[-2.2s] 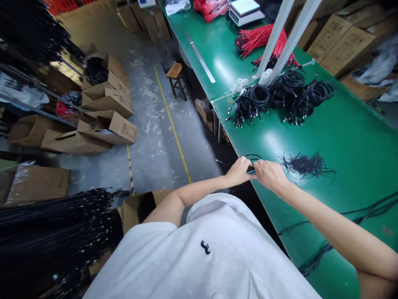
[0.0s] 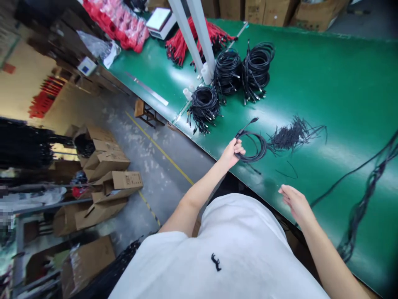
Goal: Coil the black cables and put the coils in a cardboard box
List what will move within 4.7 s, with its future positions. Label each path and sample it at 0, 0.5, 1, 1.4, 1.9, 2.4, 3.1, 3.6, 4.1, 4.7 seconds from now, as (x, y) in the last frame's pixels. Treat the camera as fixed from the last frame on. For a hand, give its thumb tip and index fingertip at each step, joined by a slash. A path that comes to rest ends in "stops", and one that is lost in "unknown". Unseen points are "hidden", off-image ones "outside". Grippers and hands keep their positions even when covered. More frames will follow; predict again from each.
black cable: (251, 146) (237, 120) stops
black cable: (342, 179) (342, 179) (319, 193) (311, 181) outside (329, 281) (227, 203) (229, 220) (196, 195) (225, 218)
left hand: (235, 138)/(239, 142) (229, 116)/(232, 115) (234, 145)/(235, 142) (261, 219)/(264, 217) (259, 228)/(254, 229) (205, 217)/(205, 221) (200, 207)/(206, 209) (222, 249)/(227, 252) (178, 200)/(189, 204) (230, 247)/(232, 243)
right hand: (280, 185)/(280, 194) (260, 202)/(257, 210) (276, 217)/(274, 219) (280, 228)/(279, 229) unknown

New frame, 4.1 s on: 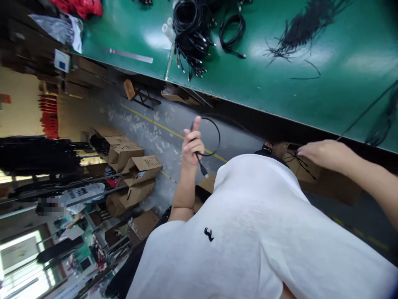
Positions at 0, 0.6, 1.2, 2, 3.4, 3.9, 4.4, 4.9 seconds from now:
black cable: (208, 137) (243, 144) (249, 149) (252, 156) (216, 140) (244, 148) (208, 138) (247, 150)
left hand: (188, 126)/(200, 126) (250, 139)/(252, 145) (257, 148)/(258, 153) (245, 146)/(251, 160) (202, 130)/(210, 131) (257, 151)/(258, 161) (205, 126)/(211, 119) (236, 139)/(244, 148)
right hand: (300, 149)/(297, 150) (286, 135)/(280, 138) (273, 131)/(268, 132) (276, 135)/(273, 141) (302, 125)/(299, 127) (264, 148)/(266, 153) (302, 153)/(299, 156) (298, 118)/(294, 127)

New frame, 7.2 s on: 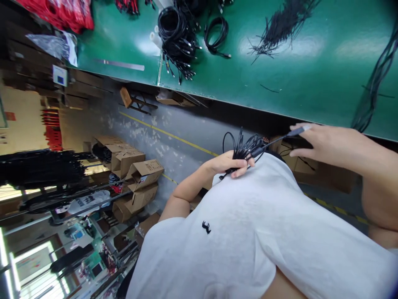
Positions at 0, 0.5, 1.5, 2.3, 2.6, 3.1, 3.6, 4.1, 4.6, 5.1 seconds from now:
black cable: (245, 149) (242, 139) (245, 138) (228, 159) (225, 165) (221, 138) (231, 122) (223, 130) (224, 153) (221, 147)
black twist tie: (270, 89) (270, 89) (270, 89) (270, 89) (270, 89) (271, 93) (240, 137) (222, 137) hidden hidden
left hand: (249, 162)/(252, 168) (241, 152)/(241, 159) (229, 122)/(235, 133) (227, 151)/(228, 158) (224, 161)/(226, 165) (218, 138)/(220, 145) (225, 123)/(231, 135) (222, 137)/(225, 130) (232, 139)/(229, 144) (224, 140)/(222, 139)
right hand: (286, 152)/(285, 134) (239, 131)/(241, 134) (237, 120)/(233, 121) (230, 150)/(223, 147) (226, 161)/(226, 158) (278, 92)/(278, 92) (242, 136)/(243, 137) (225, 137)/(227, 140) (230, 142)/(228, 143) (226, 132)/(232, 135)

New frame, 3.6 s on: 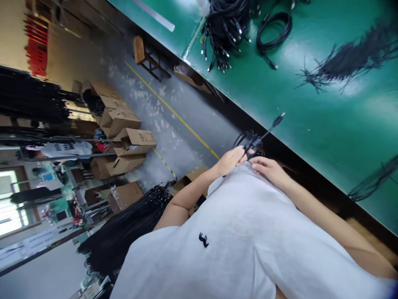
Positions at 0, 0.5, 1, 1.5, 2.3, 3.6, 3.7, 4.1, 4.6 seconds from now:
black cable: (249, 145) (238, 147) (231, 170) (231, 162) (241, 138) (259, 134) (253, 130) (274, 129) (286, 133)
black twist tie: (250, 160) (233, 154) hidden hidden hidden hidden hidden hidden hidden
left hand: (245, 147)/(245, 159) (234, 155)/(238, 148) (243, 163)/(237, 165) (234, 158)/(233, 158) (243, 131)/(239, 131) (265, 136)/(266, 133) (269, 130)/(270, 129) (290, 146)/(285, 142) (283, 120)/(282, 127)
right hand: (254, 162)/(252, 161) (237, 157)/(236, 159) (239, 165)/(237, 163) (241, 154)/(244, 157) (242, 131)/(245, 133) (261, 133)/(259, 135) (268, 129)/(267, 135) (283, 148)/(282, 157) (298, 131)/(286, 133)

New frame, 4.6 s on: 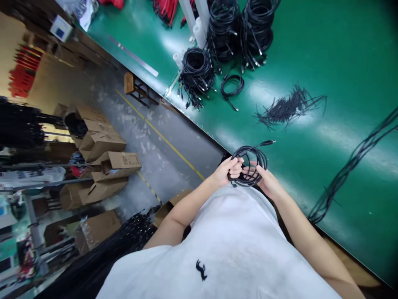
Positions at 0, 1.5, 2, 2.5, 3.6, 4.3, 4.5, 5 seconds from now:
black cable: (248, 165) (235, 85) stops
black cable: hidden hidden (333, 207) outside (279, 191) (258, 203) (244, 196) (218, 189)
left hand: (239, 158)/(242, 162) (220, 128)/(220, 126) (254, 235)/(266, 227) (272, 258)/(289, 240) (191, 207)/(189, 208) (206, 202)/(204, 205) (216, 200)/(216, 198) (195, 176)/(203, 168)

